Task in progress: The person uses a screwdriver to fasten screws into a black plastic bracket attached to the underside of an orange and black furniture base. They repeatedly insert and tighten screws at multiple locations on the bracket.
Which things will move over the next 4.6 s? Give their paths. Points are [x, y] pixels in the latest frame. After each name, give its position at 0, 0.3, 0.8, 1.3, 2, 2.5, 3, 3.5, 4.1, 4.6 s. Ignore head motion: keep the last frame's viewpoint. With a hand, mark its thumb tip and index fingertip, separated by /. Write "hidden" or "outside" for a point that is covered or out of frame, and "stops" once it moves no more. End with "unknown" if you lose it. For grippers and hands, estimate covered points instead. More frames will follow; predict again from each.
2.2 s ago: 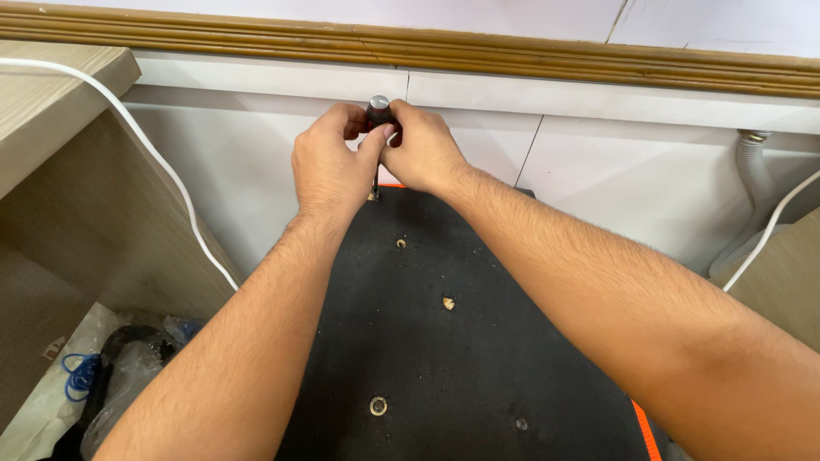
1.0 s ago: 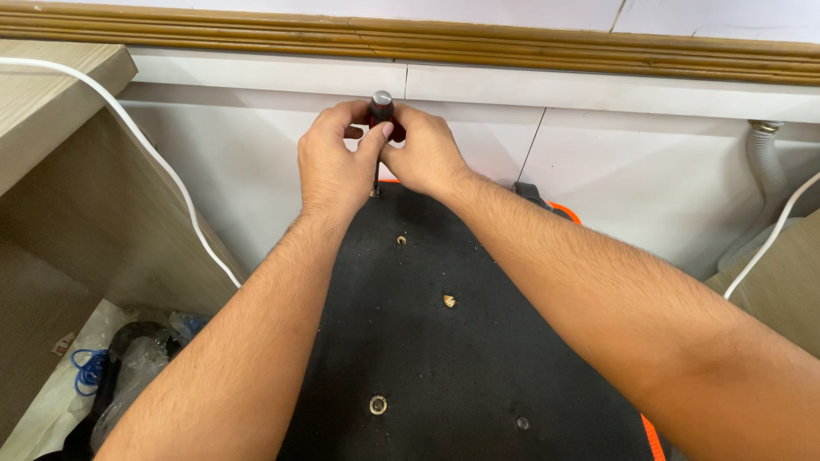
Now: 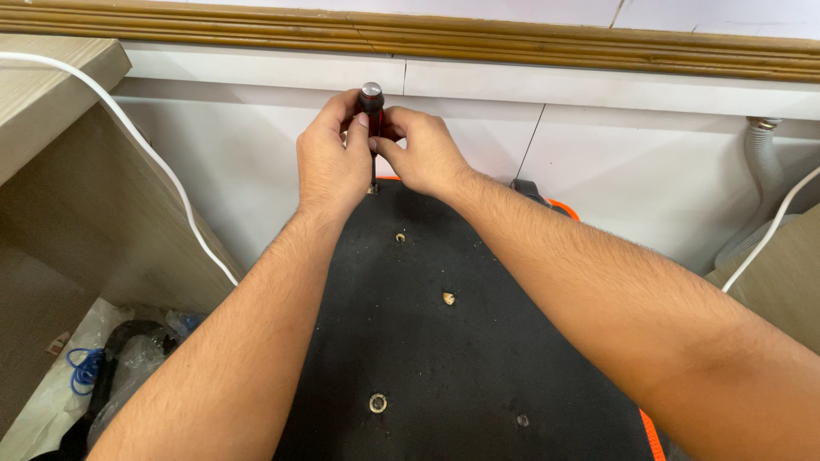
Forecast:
red and black screwdriver: [374, 122] [388, 119] [380, 120] [384, 116] [384, 119] [398, 126] [399, 130] [393, 132] [388, 131] [384, 128]
left hand: [362, 119]/[363, 96] [383, 127]/[371, 108] [392, 131]/[375, 106] [383, 125]/[362, 102] [383, 129]/[340, 85] [394, 136]/[361, 102] [383, 131]/[379, 120] [377, 118]/[375, 109] [371, 118]/[372, 105] [377, 114]/[378, 101]
right hand: [369, 141]/[375, 128] [379, 138]/[387, 125] [383, 138]/[382, 120] [378, 139]/[381, 116] [377, 142]/[388, 126] [384, 145]/[393, 132] [383, 144]/[395, 127] [380, 146]/[391, 132] [380, 146]/[389, 137] [375, 147]/[383, 134]

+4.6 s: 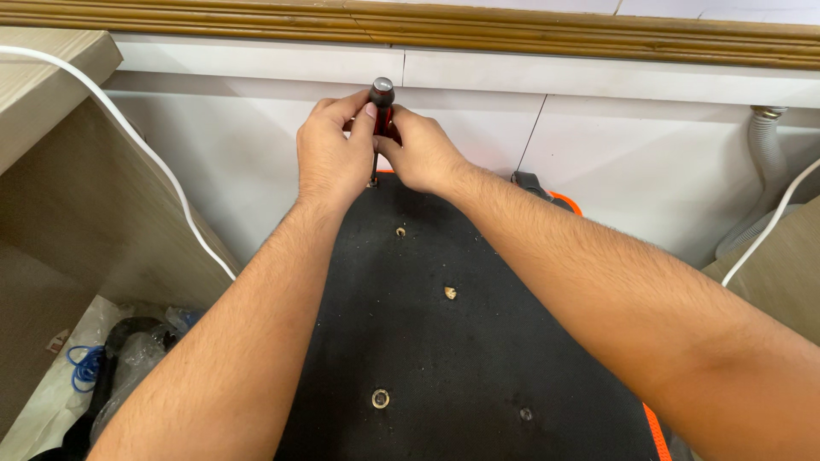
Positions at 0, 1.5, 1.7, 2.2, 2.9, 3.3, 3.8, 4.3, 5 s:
left hand: [373, 106]/[374, 92] [383, 119]/[369, 104] [367, 108]/[358, 91] [363, 115]/[363, 97] [376, 114]/[360, 93] [381, 117]/[366, 100] [370, 120]/[371, 98] [383, 122]/[374, 92] [384, 123]/[370, 97]
right hand: [372, 140]/[380, 127] [376, 137]/[379, 119] [378, 140]/[384, 127] [372, 139]/[382, 123] [375, 132]/[378, 109] [379, 129]/[384, 117] [380, 141]/[391, 131] [388, 150]/[394, 146] [377, 139]/[377, 119]

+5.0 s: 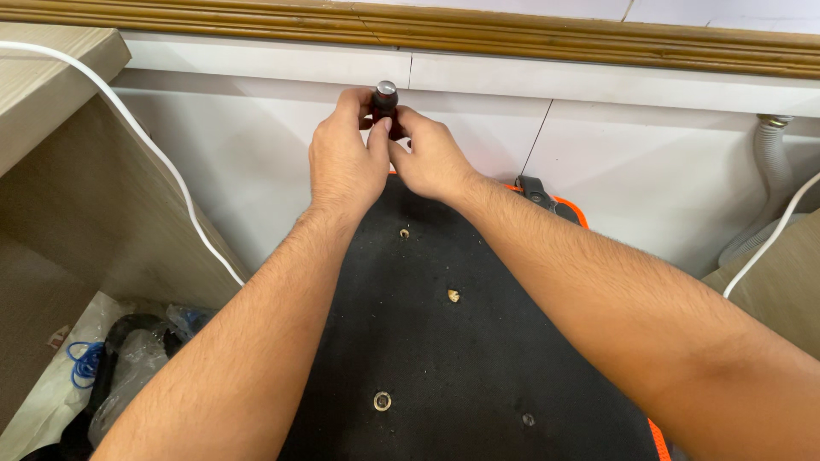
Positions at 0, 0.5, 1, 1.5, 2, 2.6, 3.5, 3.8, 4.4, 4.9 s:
red and black screwdriver: [384, 113] [381, 111] [380, 115] [387, 118] [392, 122] [544, 129] [583, 193] [578, 193] [557, 189] [550, 182]
left hand: [388, 122]/[375, 96] [381, 116]/[372, 98] [391, 119]/[373, 100] [388, 128]/[375, 111] [379, 210]/[358, 185] [393, 228]/[382, 208] [506, 289]/[493, 240] [520, 304]/[499, 253] [524, 312]/[500, 255] [523, 316]/[506, 261]
right hand: [381, 138]/[381, 118] [382, 134]/[379, 116] [380, 130]/[380, 119] [386, 134]/[387, 115] [378, 130]/[397, 121] [535, 118]/[541, 108] [584, 186]/[589, 164] [582, 184]/[587, 161] [593, 158]/[564, 168] [596, 145]/[545, 164]

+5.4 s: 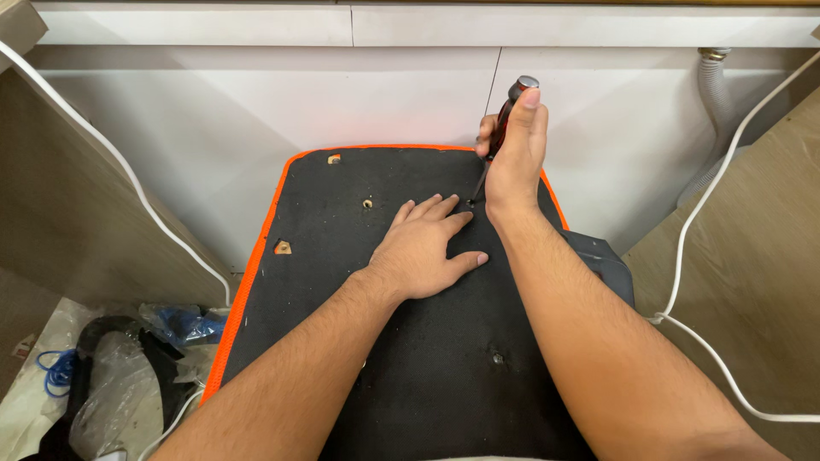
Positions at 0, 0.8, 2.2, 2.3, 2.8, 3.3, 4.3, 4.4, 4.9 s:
red and black screwdriver: [501, 132] [522, 133] [511, 128] [517, 127] [512, 130] [510, 127] [496, 119] [499, 113] [496, 131]
left hand: [482, 260]/[465, 214] [480, 262]/[463, 216] [393, 204]/[373, 173] [387, 205]/[364, 174] [390, 210]/[369, 185] [418, 186]/[415, 172] [484, 184]/[477, 183] [483, 182]/[479, 181] [487, 184]/[481, 190]
right hand: [545, 94]/[501, 110] [499, 136]/[520, 124] [493, 147]/[503, 124] [498, 146]/[509, 122] [495, 143]/[496, 137] [495, 148]/[482, 138] [484, 116]/[492, 106] [488, 110]/[486, 100] [503, 79]/[491, 91]

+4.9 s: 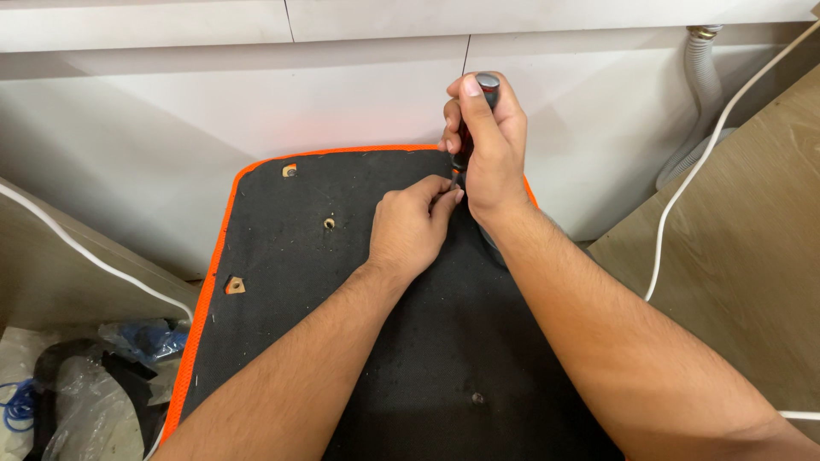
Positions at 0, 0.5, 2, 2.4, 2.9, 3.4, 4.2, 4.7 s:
red and black screwdriver: [466, 136] [467, 131] [459, 139] [466, 138] [457, 132] [466, 133] [487, 133] [489, 138]
left hand: [460, 194]/[454, 199] [457, 193]/[452, 198] [450, 199]/[452, 194] [452, 198]/[453, 200] [454, 196]/[454, 192] [454, 202]/[455, 195] [452, 210]/[457, 202] [453, 211]/[455, 206]
right hand: [471, 79]/[457, 91] [501, 53]/[468, 85] [443, 157]/[456, 143] [452, 157]/[463, 145] [455, 153]/[459, 141] [457, 155]/[455, 136] [461, 157]/[472, 140] [462, 159]/[471, 148]

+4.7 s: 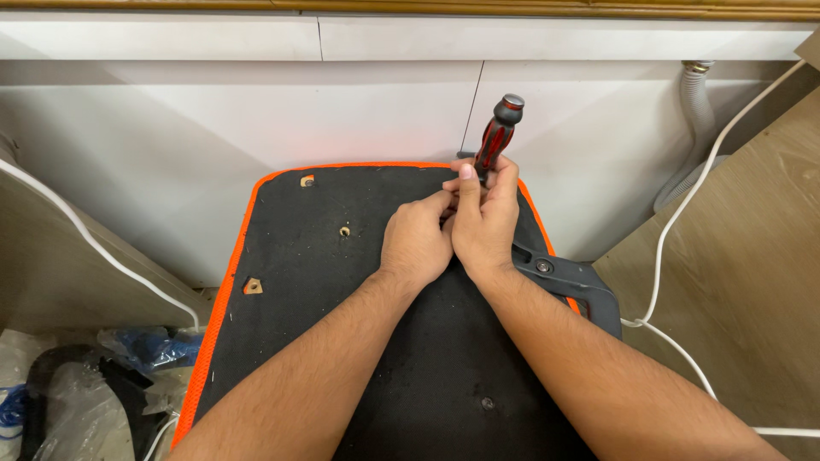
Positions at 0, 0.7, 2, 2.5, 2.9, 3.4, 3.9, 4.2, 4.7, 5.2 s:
red and black screwdriver: [491, 150] [492, 149] [490, 145] [482, 142] [480, 143] [468, 143] [473, 142] [470, 141] [465, 142] [471, 140]
right hand: [466, 168]/[474, 159] [465, 169]/[470, 158] [466, 160]/[460, 162] stops

